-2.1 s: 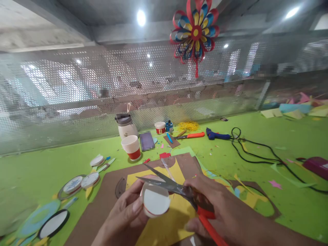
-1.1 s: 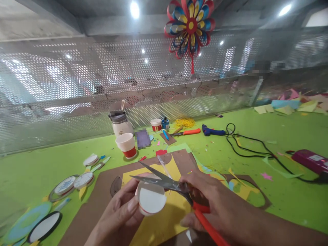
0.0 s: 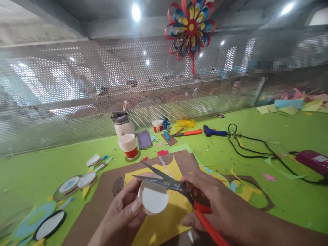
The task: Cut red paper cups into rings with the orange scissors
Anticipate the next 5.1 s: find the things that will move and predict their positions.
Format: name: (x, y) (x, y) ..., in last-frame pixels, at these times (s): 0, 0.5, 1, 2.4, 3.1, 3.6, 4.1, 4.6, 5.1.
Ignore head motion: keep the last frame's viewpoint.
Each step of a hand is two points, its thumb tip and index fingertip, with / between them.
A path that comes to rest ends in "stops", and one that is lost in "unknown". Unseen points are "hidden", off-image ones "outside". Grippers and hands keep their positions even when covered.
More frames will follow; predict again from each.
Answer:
cut-off white paper cup base with red edge: (154, 197) (155, 197) (155, 196) (153, 194) (145, 182) (136, 175) (139, 175) (140, 179) (141, 179)
large scissors with orange and yellow handles: (184, 188) (184, 188) (185, 188) (186, 189) (191, 181) (193, 169) (199, 181) stops
left hand: (143, 198)/(149, 179) (144, 198)/(151, 177) (145, 198)/(150, 177) (143, 190)/(153, 175) (138, 176)/(151, 175) (132, 173)/(134, 170) (136, 176)/(137, 163) (146, 186)/(131, 163) (149, 187)/(139, 166)
right hand: (189, 223)/(182, 193) (189, 221)/(183, 193) (187, 221)/(181, 193) (185, 221)/(179, 187) (182, 193)/(184, 181) (197, 173)/(194, 165) (179, 186)/(172, 173) (143, 188)/(140, 187) (145, 192)/(144, 199)

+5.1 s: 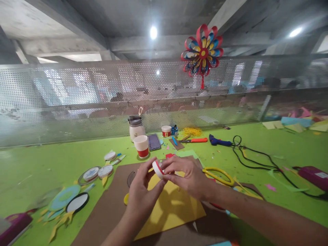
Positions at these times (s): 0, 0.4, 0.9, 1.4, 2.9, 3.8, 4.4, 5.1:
cut-off white paper cup base with red edge: (158, 169) (159, 170) (157, 167) (125, 156) hidden (136, 163) (138, 161) (139, 159)
left hand: (163, 177)/(155, 160) (161, 176)/(158, 159) (161, 171)/(153, 158) (128, 155)/(130, 157) unknown
right hand: (163, 177)/(162, 182) (163, 175)/(160, 177) (165, 166)/(161, 169) (182, 171)/(181, 166) (152, 191)/(153, 184) (153, 191)/(155, 189) (154, 191)/(156, 189) (153, 190)/(153, 182)

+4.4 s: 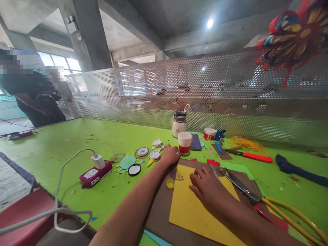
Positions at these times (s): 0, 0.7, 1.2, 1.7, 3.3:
right hand: (192, 185)/(193, 184) (191, 184)/(192, 176) (192, 184)/(192, 176) (192, 184)/(193, 178) (264, 212)/(254, 192)

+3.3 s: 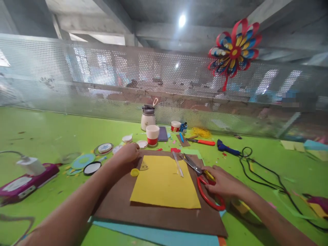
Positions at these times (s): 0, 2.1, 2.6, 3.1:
red and white paper cup: (152, 133) (151, 132) (152, 124) (162, 126)
right hand: (205, 183)/(201, 170) (148, 137)/(147, 133) (150, 122)/(150, 118) (165, 123)/(165, 120)

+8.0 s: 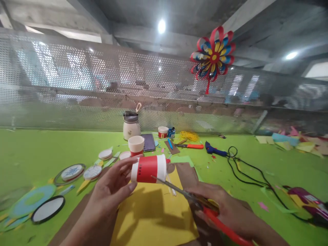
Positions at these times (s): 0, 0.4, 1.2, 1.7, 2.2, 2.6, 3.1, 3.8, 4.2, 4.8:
large scissors with orange and yellow handles: (199, 204) (197, 196) (195, 211) (196, 212) (196, 213) (197, 216) (195, 217) (195, 218) stops
red and white paper cup: (149, 169) (143, 169) (142, 177) (147, 181) (147, 182) (147, 183) (147, 182) (151, 186) (153, 189) (152, 189)
left hand: (139, 176)/(137, 160) (140, 180)/(134, 156) (133, 179)/(132, 152) (138, 177)/(142, 157) (139, 179)/(143, 158) (139, 180)/(143, 159) (139, 182)/(144, 161) (142, 187)/(146, 163) (145, 189)/(148, 165) (145, 190)/(149, 166)
right hand: (199, 214)/(183, 196) (200, 211)/(185, 188) (197, 226)/(182, 205) (197, 227)/(181, 214) (193, 228)/(182, 219) (190, 234)/(189, 235) (190, 233)/(183, 231) (191, 233)/(183, 231) unknown

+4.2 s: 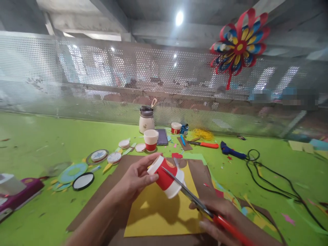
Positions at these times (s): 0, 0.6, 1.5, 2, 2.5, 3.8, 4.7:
large scissors with orange and yellow handles: (204, 211) (204, 212) (205, 213) (208, 215) hidden (215, 190) (212, 190)
red and white paper cup: (166, 176) (166, 176) (167, 180) (168, 181) (168, 182) (165, 160) (172, 163)
left hand: (159, 175)/(162, 155) (159, 176)/(162, 156) (159, 179)/(164, 158) (156, 176)/(163, 161) (157, 178)/(165, 164) (160, 164)/(158, 153) (166, 168)/(164, 156)

